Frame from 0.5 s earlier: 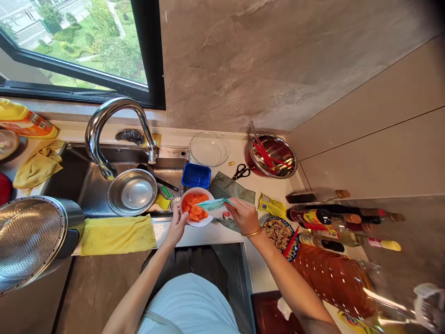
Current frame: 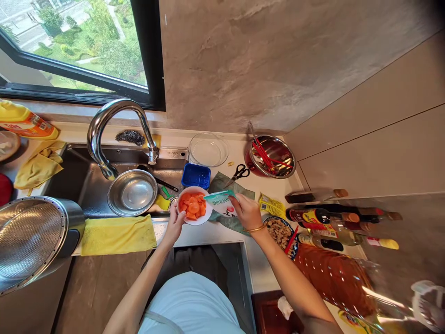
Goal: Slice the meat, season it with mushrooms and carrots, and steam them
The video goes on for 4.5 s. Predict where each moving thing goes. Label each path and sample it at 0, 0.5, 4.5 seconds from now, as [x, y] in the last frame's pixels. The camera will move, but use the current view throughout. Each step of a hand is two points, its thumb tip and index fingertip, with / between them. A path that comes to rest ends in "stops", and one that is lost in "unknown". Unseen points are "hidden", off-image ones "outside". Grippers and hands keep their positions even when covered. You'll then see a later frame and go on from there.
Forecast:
white and teal salt bag: [222, 203] [218, 212] [305, 188]
right hand: [230, 199]/[233, 206] [224, 207]/[226, 212] [273, 216]/[275, 214]

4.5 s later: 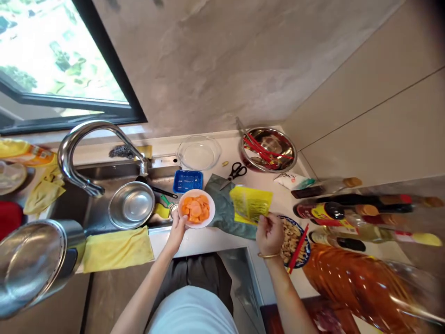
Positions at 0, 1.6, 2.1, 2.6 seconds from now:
small yellow seasoning packet: [251, 205] [213, 209] [212, 210] [227, 202]
right hand: [263, 218]/[265, 215] [235, 220]/[229, 216] [233, 218]/[228, 215] [235, 211]/[237, 207]

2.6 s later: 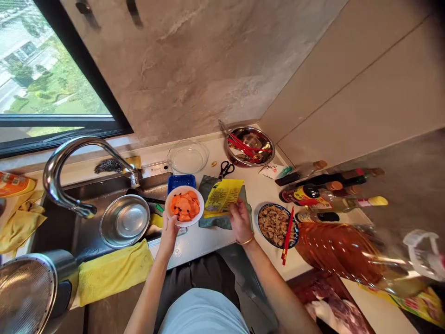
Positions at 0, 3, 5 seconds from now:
white bowl of carrot slices: [185, 206] [230, 214] [196, 212]
small yellow seasoning packet: [222, 198] [264, 187] [264, 187]
large yellow bouillon bag: [419, 304] [340, 243] [232, 219]
left hand: [174, 215]/[171, 207] [220, 218]/[216, 210] [185, 219]/[182, 208]
right hand: [230, 205]/[230, 201] [332, 263]/[331, 262] [248, 229]/[245, 226]

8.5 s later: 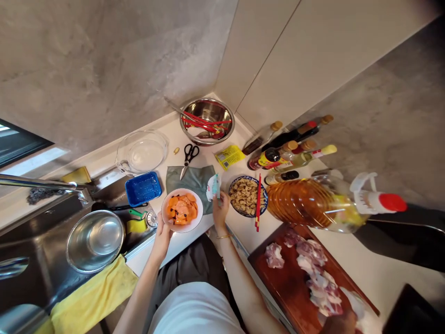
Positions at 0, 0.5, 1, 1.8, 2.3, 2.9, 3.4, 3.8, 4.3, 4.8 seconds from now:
white bowl of carrot slices: [182, 210] [172, 215] [167, 213] [161, 214] [160, 215] [161, 217] [154, 212] [159, 212] [155, 214] hidden
white and teal salt bag: [213, 187] [212, 181] [219, 180] [215, 203] [209, 205] [199, 205] [204, 211] [196, 213] [195, 207] [201, 206]
left hand: [172, 217]/[167, 205] [162, 223]/[158, 211] [157, 223]/[154, 212] [150, 226]/[149, 216] [150, 228]/[147, 217] [151, 229]/[148, 218] [143, 226]/[142, 216] [149, 225]/[147, 215] [144, 227]/[143, 217] unknown
right hand: [215, 197]/[217, 194] [210, 193]/[215, 186] [214, 188]/[217, 185] [204, 214]/[201, 207] [197, 214]/[199, 211] [183, 213]/[187, 211] [192, 218]/[196, 217] [185, 220]/[187, 219] [182, 215]/[186, 214] [198, 209]/[206, 216]

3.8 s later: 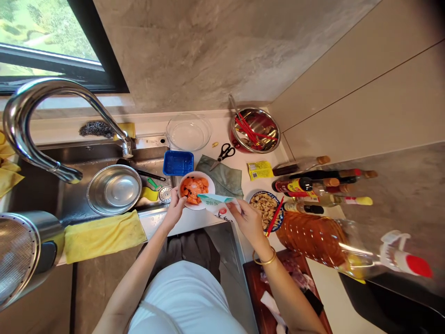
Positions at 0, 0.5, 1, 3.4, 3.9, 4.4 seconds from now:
white bowl of carrot slices: [196, 190] [192, 190] hidden [216, 185] [213, 194] [219, 259]
white and teal salt bag: [218, 206] [219, 201] [224, 202] [274, 159] stops
small yellow seasoning packet: [260, 170] [260, 170] [260, 170] hidden [278, 176] [278, 176]
right hand: [229, 205]/[227, 205] [228, 200]/[228, 201] [239, 201]/[241, 210] unknown

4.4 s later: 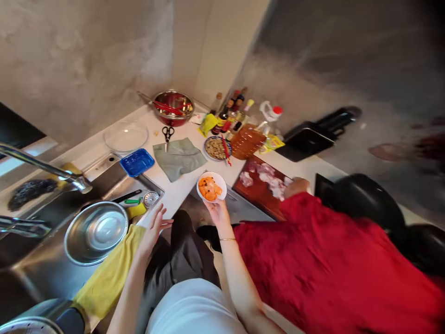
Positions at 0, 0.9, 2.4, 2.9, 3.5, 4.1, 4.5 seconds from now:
white bowl of carrot slices: [211, 187] [215, 212] hidden hidden hidden hidden hidden
left hand: [163, 212]/[164, 203] [171, 301]/[173, 282] unknown
right hand: [215, 199]/[218, 191] [218, 226]/[219, 211] unknown

